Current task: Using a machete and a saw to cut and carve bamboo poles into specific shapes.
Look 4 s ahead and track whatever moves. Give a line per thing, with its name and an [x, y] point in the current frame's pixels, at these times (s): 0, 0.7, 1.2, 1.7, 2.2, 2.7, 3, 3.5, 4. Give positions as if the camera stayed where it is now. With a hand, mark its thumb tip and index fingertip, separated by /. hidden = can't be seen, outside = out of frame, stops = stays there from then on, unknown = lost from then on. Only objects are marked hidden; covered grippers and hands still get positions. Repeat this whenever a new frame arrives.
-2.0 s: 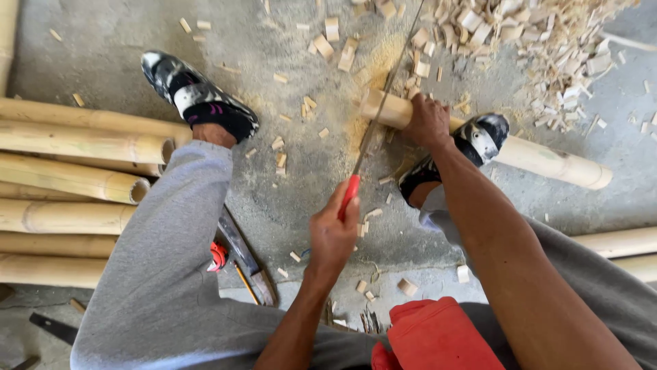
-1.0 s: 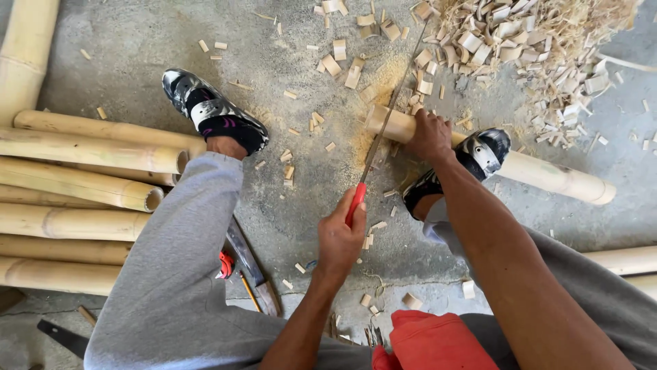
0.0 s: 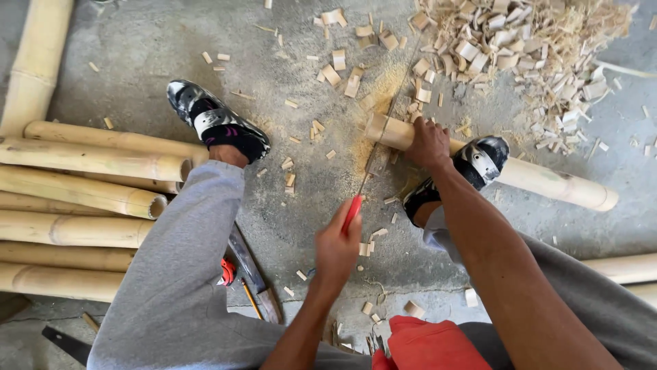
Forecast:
red-handled hand saw: [375, 146] [379, 145] [381, 143] [378, 142] [381, 139] [374, 147] [353, 214] stops
left hand: [358, 217]/[355, 199] [359, 217]/[353, 199] [361, 213]/[352, 196] [358, 206]/[349, 190] [365, 204]/[355, 186] [357, 216]/[349, 198] [333, 292]/[321, 269] [334, 297]/[323, 276] [333, 295]/[323, 274]

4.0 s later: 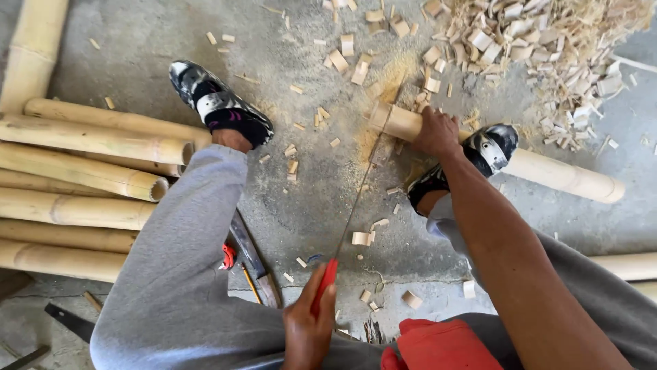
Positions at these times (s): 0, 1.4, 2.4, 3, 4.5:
red-handled hand saw: [355, 203] [374, 146] [374, 144] [361, 180] [379, 130]
left hand: [335, 284]/[325, 263] [354, 225]/[345, 207] [354, 218]/[352, 203] [340, 265]/[330, 244] [359, 208]/[350, 192]

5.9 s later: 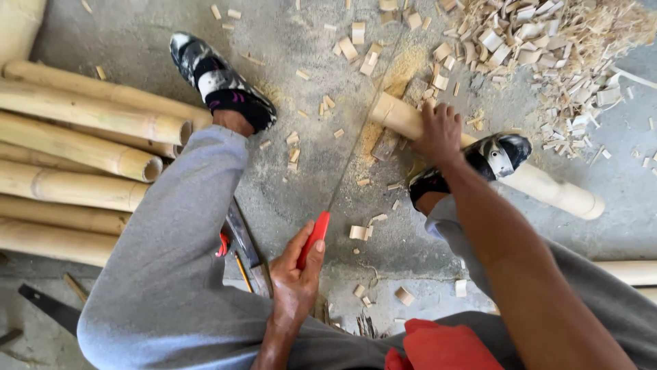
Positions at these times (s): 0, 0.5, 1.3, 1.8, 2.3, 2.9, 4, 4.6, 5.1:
red-handled hand saw: [351, 154] [359, 167] [355, 179] [374, 151] [378, 141] [386, 128] [357, 163] [361, 169] [363, 171]
pale bamboo pole with saw cut: [520, 176] [522, 173] [521, 169] [521, 169] [522, 168] [523, 170] [525, 182] [532, 181] [517, 173]
left hand: [318, 244]/[308, 223] [326, 245]/[318, 226] [317, 263]/[315, 242] [344, 228]/[336, 209] [348, 215]/[340, 198] [355, 205]/[347, 188] [327, 242]/[318, 223] [330, 248]/[321, 229] [332, 252]/[323, 233]
right hand: [416, 145]/[425, 109] [422, 141]/[424, 109] [419, 142]/[422, 113] [422, 142]/[422, 112] [415, 144]/[420, 113] [417, 145]/[427, 109] [418, 151]/[428, 123] [426, 151]/[426, 119] [395, 117]/[414, 114]

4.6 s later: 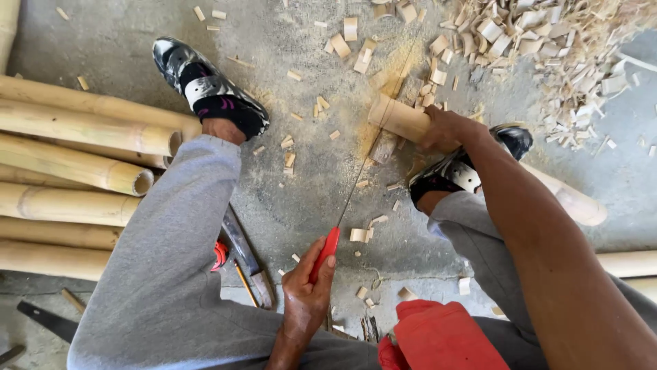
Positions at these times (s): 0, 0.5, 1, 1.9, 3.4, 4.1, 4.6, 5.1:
red-handled hand saw: [360, 173] [362, 174] [360, 180] [371, 143] [377, 117] [356, 171] [360, 158] [367, 138]
pale bamboo pole with saw cut: [535, 179] [519, 170] [520, 171] [514, 168] [506, 169] stops
left hand: [330, 256]/[320, 235] [332, 259]/[322, 239] [329, 266]/[322, 245] [341, 221]/[341, 206] [349, 188]/[349, 177] [329, 248]/[323, 229] [332, 235]/[323, 215] [339, 215]/[333, 197]
right hand: [425, 149]/[425, 116] [394, 115]/[413, 111] [397, 113]/[418, 106] [392, 111]/[410, 107] [407, 144]/[419, 111] [404, 147]/[419, 113] [407, 144]/[419, 108] [403, 147]/[417, 114]

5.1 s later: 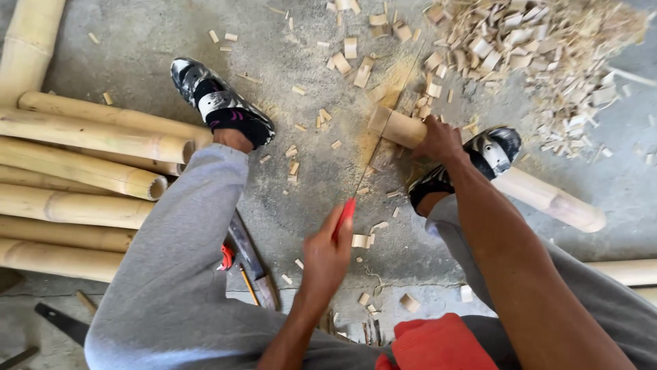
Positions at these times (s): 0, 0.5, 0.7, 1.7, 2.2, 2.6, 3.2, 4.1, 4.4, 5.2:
red-handled hand saw: [376, 148] [380, 144] [363, 176] [350, 201] [387, 131] [362, 193] [354, 208] [358, 199] [382, 136] [360, 189]
left hand: [348, 221]/[343, 204] [347, 215]/[344, 197] [333, 244]/[328, 225] [322, 282]/[314, 263] [362, 193]/[356, 180] [331, 276]/[324, 255] [323, 288]/[315, 269] [336, 268]/[330, 247] [356, 204]/[350, 190] [332, 267]/[329, 247]

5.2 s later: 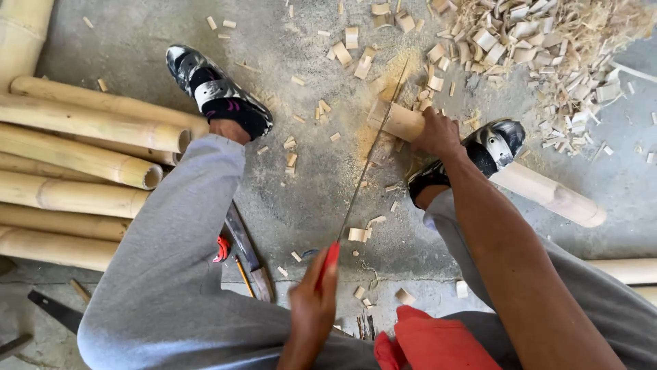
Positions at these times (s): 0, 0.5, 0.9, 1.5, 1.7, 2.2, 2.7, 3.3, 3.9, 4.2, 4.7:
red-handled hand saw: [358, 187] [384, 132] [380, 139] [375, 147] [378, 145] [388, 119] [384, 119] [384, 126] [383, 124] [348, 150] [363, 162]
left hand: [330, 266]/[327, 246] [358, 201]/[352, 186] [356, 210]/[357, 194] [349, 225]/[348, 211] [352, 219]/[346, 204] [362, 188]/[358, 173] [359, 186]/[358, 180] [358, 195]/[355, 181] [353, 200]/[348, 185] [313, 242]/[307, 222] [328, 245]/[322, 227]
right hand: [413, 151]/[425, 116] [415, 147]/[429, 114] [414, 148]/[427, 116] [416, 144]/[429, 111] [411, 145]/[430, 114] [417, 141]/[432, 110] [412, 141]/[429, 110] [416, 137]/[432, 108] [417, 142]/[431, 113] [422, 142]/[433, 114] [423, 145]/[429, 114]

